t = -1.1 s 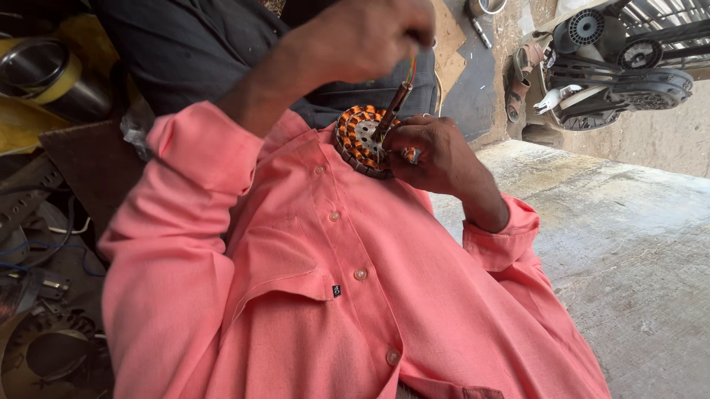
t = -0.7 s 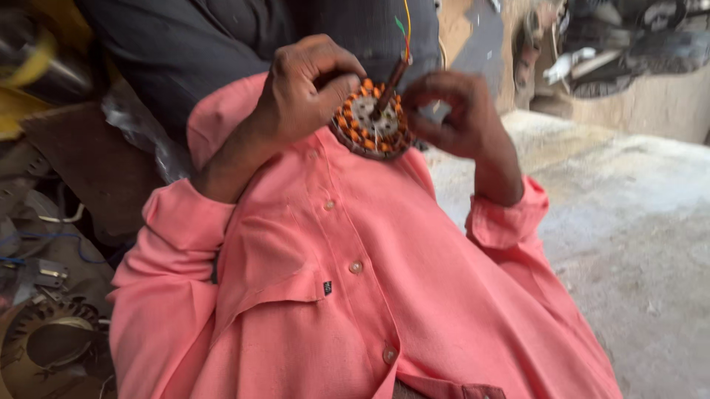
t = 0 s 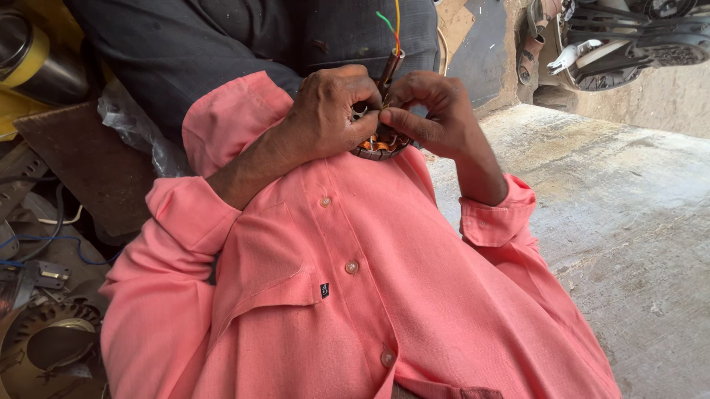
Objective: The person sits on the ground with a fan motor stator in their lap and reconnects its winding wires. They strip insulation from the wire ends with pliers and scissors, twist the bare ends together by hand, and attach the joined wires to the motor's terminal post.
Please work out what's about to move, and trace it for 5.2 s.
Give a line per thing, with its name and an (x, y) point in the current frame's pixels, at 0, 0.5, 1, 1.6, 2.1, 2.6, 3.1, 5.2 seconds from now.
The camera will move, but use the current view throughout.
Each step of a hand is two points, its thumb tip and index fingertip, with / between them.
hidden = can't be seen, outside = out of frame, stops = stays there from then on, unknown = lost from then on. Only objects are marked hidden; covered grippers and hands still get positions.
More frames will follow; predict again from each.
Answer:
fan motor stator with copper windings, shaft and wires: (377, 122) (374, 120) (378, 118) (374, 116) (374, 113) (375, 111) (366, 94) (358, 95)
left hand: (377, 114)/(370, 110) (362, 106)/(358, 103) (383, 122)/(373, 104) (360, 107)/(351, 103) (360, 98)/(367, 85) (365, 107)/(363, 91) outside unknown
right hand: (386, 117)/(392, 108) (392, 108)/(394, 108) (394, 104)/(394, 104) (399, 106)/(401, 106) (396, 108)/(394, 104) (402, 82)/(396, 84) (386, 48)/(377, 44) unknown

